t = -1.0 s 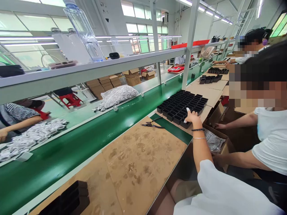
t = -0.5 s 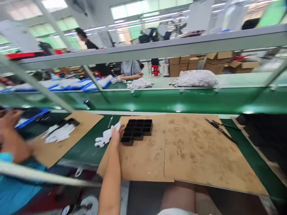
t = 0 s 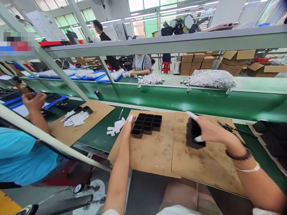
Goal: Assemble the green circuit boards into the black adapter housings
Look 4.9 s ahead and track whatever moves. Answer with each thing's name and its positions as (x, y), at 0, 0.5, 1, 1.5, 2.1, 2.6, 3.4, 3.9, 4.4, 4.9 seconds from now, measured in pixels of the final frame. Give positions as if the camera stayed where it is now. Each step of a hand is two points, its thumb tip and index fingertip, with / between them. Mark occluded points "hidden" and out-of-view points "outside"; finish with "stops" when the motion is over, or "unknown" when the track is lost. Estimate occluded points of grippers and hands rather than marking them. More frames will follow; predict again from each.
row of black adapter housings: (203, 144) (167, 129) (165, 129) (165, 126) stops
black adapter housing: (137, 133) (137, 133) (137, 133) (137, 133) (137, 133) (137, 133) (137, 133) (137, 133) (143, 136) (149, 140)
black adapter housing: hidden hidden hidden (163, 138) (153, 137) (153, 133) stops

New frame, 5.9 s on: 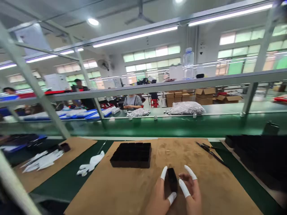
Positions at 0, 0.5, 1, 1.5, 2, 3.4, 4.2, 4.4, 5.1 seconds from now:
black adapter housing: (172, 180) (172, 176) (172, 176) (171, 180) (173, 181) (169, 183) (165, 177) stops
left hand: (171, 193)/(165, 167) (175, 196)/(165, 167) (177, 196)/(168, 167) (178, 195)/(172, 170) (177, 194)/(173, 175) (171, 190)/(169, 178) (167, 184)/(159, 168) (166, 183)/(157, 166) (164, 182)/(159, 170)
right hand: (181, 178)/(183, 168) (176, 178)/(180, 167) (176, 179)/(178, 170) (176, 179)/(176, 173) (176, 178)/(179, 170) (175, 183)/(173, 172) (173, 186)/(171, 174) (173, 186)/(170, 175) (172, 185)/(170, 172)

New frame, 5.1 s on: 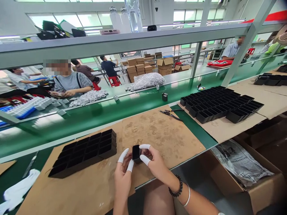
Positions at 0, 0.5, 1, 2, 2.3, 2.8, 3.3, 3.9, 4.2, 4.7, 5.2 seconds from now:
black adapter housing: (136, 153) (139, 153) (140, 155) (144, 159) (144, 153) (147, 156) (149, 159) (146, 155) (142, 159) (148, 157) (153, 158)
green circuit board with plug cover: (200, 88) (200, 88) (200, 88) (200, 88) (200, 88) (178, 93) (169, 92) (161, 153) (158, 162) (166, 164) (165, 164)
left hand: (133, 159)/(128, 150) (141, 162)/(136, 152) (136, 160)/(130, 148) (137, 163)/(124, 150) (140, 165)/(131, 150) unknown
right hand: (141, 157)/(138, 148) (143, 158)/(140, 146) (141, 155)/(139, 145) (141, 154)/(140, 143) (140, 157)/(140, 142) (176, 92)/(178, 91) (167, 94)/(169, 93) (168, 157)/(165, 147) (165, 161)/(161, 152) (172, 162)/(167, 156) (168, 158)/(165, 153)

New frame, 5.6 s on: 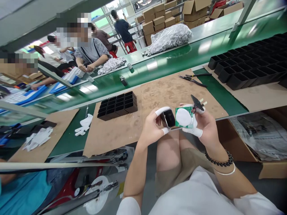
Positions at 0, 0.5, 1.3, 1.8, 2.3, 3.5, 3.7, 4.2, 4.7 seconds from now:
black adapter housing: (168, 119) (169, 129) (169, 132) (170, 133) (171, 143) (163, 115) (166, 113) (164, 124) (167, 126)
green circuit board with plug cover: (185, 117) (183, 135) (185, 138) (183, 135) (169, 132) hidden hidden hidden hidden
left hand: (169, 128)/(170, 109) (171, 136)/(178, 113) (171, 139)/(179, 118) (173, 140)/(176, 120) (166, 156)/(177, 134) (149, 126)/(144, 118) (149, 125)/(145, 118) (169, 131)/(158, 118) (174, 132)/(160, 119)
right hand: (179, 130)/(185, 109) (177, 140)/(177, 122) (180, 139)/(174, 125) (180, 139)/(171, 123) (179, 127)/(175, 118) (166, 119)/(163, 117) (167, 118)/(164, 114) (165, 131)/(166, 125) (168, 126)/(164, 126)

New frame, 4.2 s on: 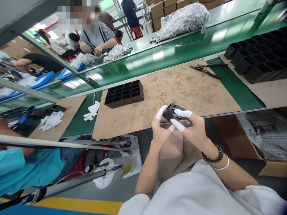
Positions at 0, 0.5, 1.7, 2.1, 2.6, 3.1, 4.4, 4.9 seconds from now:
black adapter housing: (172, 113) (178, 115) (170, 111) (173, 112) (180, 119) (176, 117) (150, 37) (149, 35)
left hand: (176, 121)/(166, 106) (184, 121)/(170, 107) (174, 117)/(168, 107) (179, 120)/(168, 108) (194, 130)/(176, 108) (185, 129)/(175, 108) (159, 107)/(165, 102) (162, 108)/(169, 104)
right hand: (173, 120)/(175, 114) (176, 116)/(172, 115) (181, 118)/(174, 113) (181, 111)/(177, 111) (186, 119)/(177, 118) (179, 124)/(181, 108) (169, 66)/(166, 57) unknown

